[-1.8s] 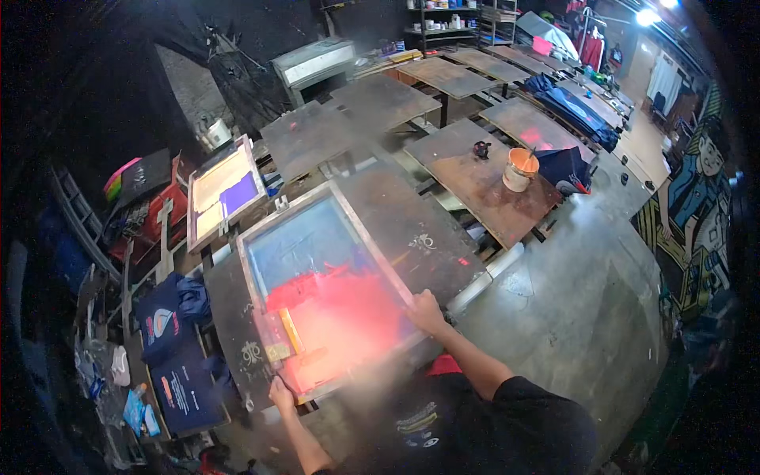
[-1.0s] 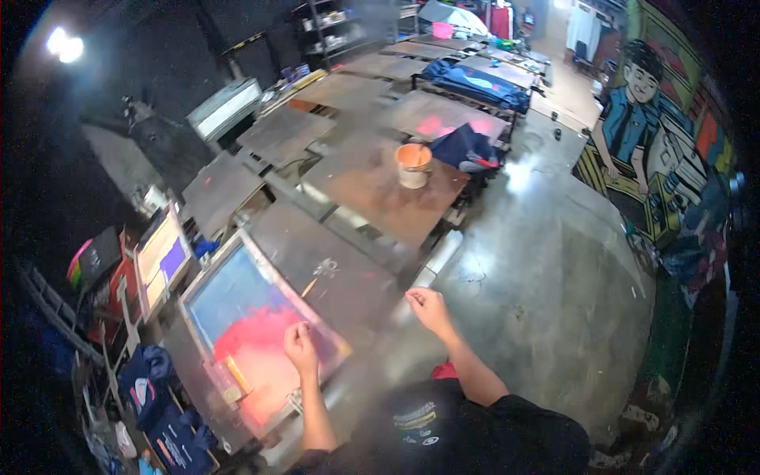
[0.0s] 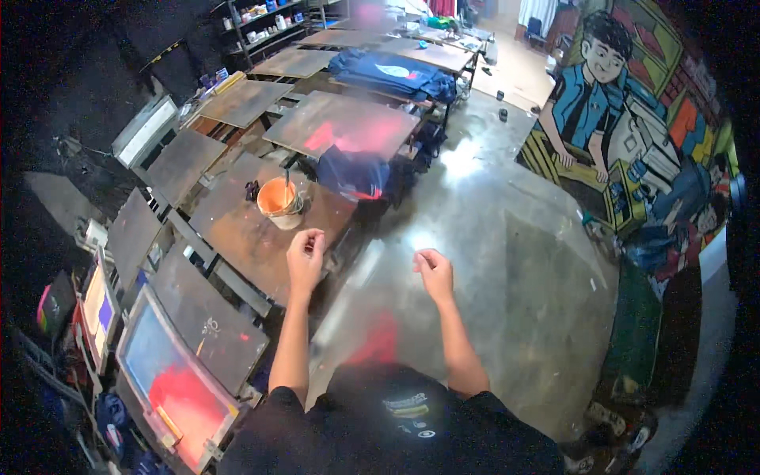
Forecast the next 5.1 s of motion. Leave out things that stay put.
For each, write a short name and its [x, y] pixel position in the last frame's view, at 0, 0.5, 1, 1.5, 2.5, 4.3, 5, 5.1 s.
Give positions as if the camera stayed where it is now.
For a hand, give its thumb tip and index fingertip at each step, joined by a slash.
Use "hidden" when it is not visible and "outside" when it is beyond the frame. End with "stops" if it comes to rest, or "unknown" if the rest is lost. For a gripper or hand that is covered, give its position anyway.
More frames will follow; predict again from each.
navy tote bag with white drop logo and orange patch: [353, 173] [346, 176] [352, 179] [362, 139] [361, 146] [374, 148] [384, 160] [382, 165]
left hand: [320, 237]/[320, 234] [326, 159]/[322, 146] [313, 166]/[313, 162] [323, 86]/[320, 87] [382, 158]/[379, 160] [369, 148]/[369, 151] [379, 149]/[364, 149] [388, 161]/[375, 156]
right hand: [417, 256]/[415, 256] [376, 170]/[360, 163] [402, 170]/[392, 163] [413, 107]/[413, 108] [414, 114]/[409, 110] [417, 130]/[414, 133] [440, 170]/[431, 170] [446, 173]/[436, 173]

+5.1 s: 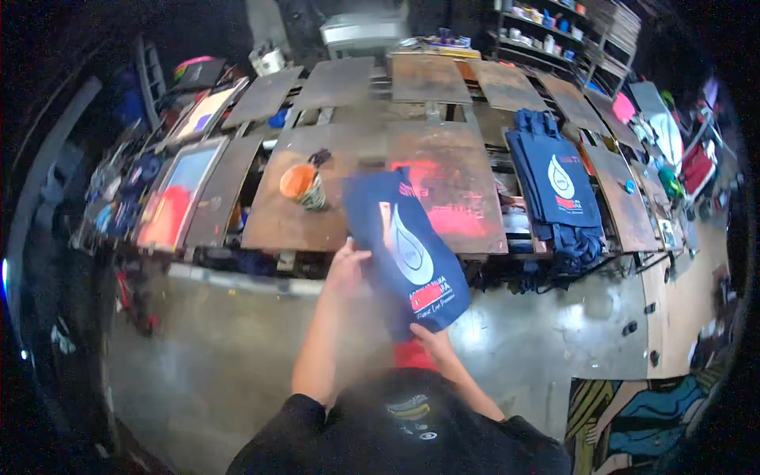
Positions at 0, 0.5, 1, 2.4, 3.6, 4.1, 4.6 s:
navy tote bag with white drop logo and orange patch: [407, 249] [265, 346] [211, 415] [169, 358] [126, 353] [112, 328] [112, 305]
left hand: [368, 255]/[371, 238] [258, 378]/[259, 361] [218, 436]/[214, 425] [153, 375]/[149, 367] [122, 375]/[116, 374] [105, 347]/[99, 347] [102, 319]/[98, 317]
right hand: [413, 325]/[418, 313] [354, 354]/[357, 354] [274, 399]/[275, 398] [163, 326]/[169, 334] [129, 322]/[125, 310] [119, 301]/[117, 289] [119, 281]/[123, 271]

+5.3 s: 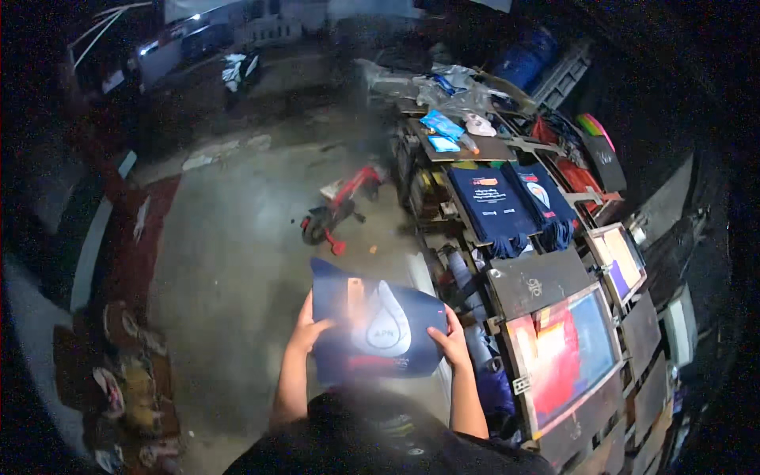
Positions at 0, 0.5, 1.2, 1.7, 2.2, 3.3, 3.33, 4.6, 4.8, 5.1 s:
navy tote bag with white drop logo and orange patch: [379, 328] [392, 264] [425, 163] [439, 155] [456, 175] [510, 182] [509, 186] [491, 204] stops
left hand: [334, 325]/[321, 284] [350, 250]/[342, 217] [426, 151]/[436, 133] [435, 144]/[457, 147] [430, 151]/[438, 153] [469, 151]/[476, 149] [467, 155]/[474, 154] [451, 173]/[456, 173] stops
right hand: [428, 330]/[439, 305] [440, 263]/[455, 241] [476, 175]/[486, 165] [465, 156]/[468, 152] [485, 181]/[494, 182] [511, 211]/[518, 204] [507, 216]/[514, 208] [477, 229]/[486, 224] [476, 230]/[485, 226] [484, 226]/[492, 225]

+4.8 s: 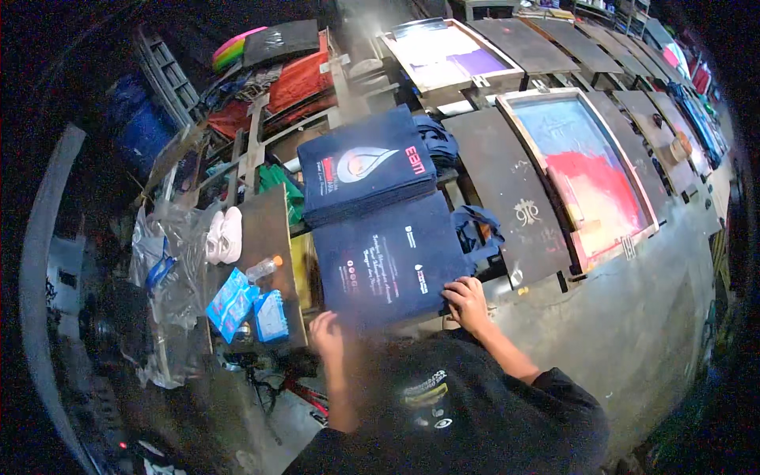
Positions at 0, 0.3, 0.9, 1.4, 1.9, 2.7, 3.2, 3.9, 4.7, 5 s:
left hand: [334, 325]/[334, 318] [345, 328]/[341, 314] [381, 294]/[360, 275] [379, 296]/[357, 277] [383, 289]/[359, 274] [361, 314]/[345, 294] [374, 321]/[356, 296] [372, 321]/[356, 294] [549, 339]/[557, 330] [600, 361]/[602, 361]
right hand: [451, 305]/[446, 292] [453, 298]/[452, 284] [455, 234]/[455, 223] [455, 236]/[452, 234] [459, 226]/[456, 224] [402, 288]/[410, 264] [408, 287]/[417, 260] [404, 291]/[417, 266] [571, 365]/[581, 352] [611, 381]/[615, 374]

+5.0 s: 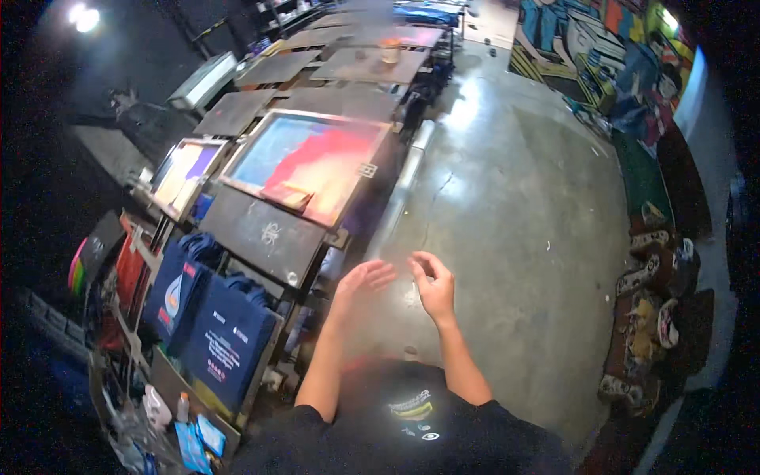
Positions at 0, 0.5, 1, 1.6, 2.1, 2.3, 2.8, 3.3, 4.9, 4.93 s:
left hand: [361, 267]/[381, 263] [389, 174]/[406, 173] [427, 120]/[444, 124] [474, 63]/[489, 66] [534, 94]/[525, 77] [542, 96]/[539, 80] [539, 64]/[539, 60] [526, 52]/[526, 51] [486, 15]/[487, 17] [484, 15]/[486, 17]
right hand: [414, 264]/[417, 254] [416, 192]/[419, 184] [446, 139]/[448, 137] [496, 82]/[492, 83] [524, 101]/[518, 104] [540, 103]/[534, 104] [547, 73]/[541, 75] [530, 59]/[527, 61] [493, 17]/[492, 18] [491, 17]/[491, 18]

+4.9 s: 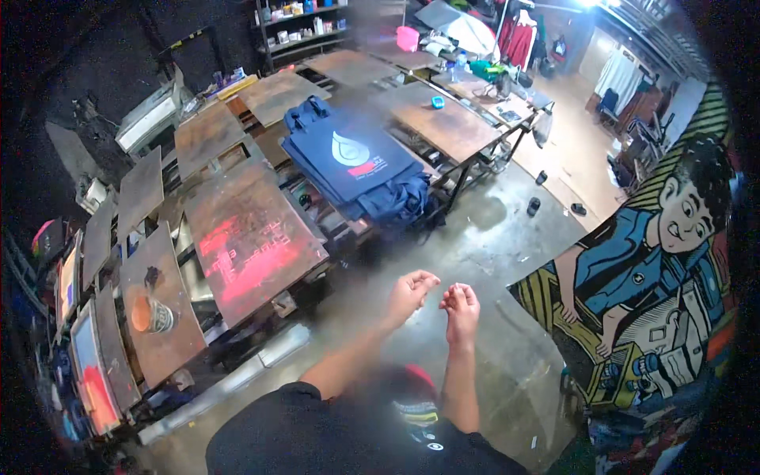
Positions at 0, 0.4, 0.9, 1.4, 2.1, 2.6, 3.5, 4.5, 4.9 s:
left hand: [433, 281]/[437, 285] [424, 242]/[427, 246] [419, 210]/[418, 212] [378, 165]/[379, 167] [381, 158]/[377, 160] [342, 156]/[341, 160] [306, 160]/[311, 155] [375, 154]/[360, 158] [364, 145]/[362, 150]
right hand: [459, 287]/[455, 288] [452, 238]/[448, 243] [449, 188]/[448, 192] [408, 167]/[412, 165] [399, 163]/[398, 158] [368, 175]/[362, 172] [386, 178]/[389, 174] [370, 144]/[374, 149] [372, 146]/[374, 151]

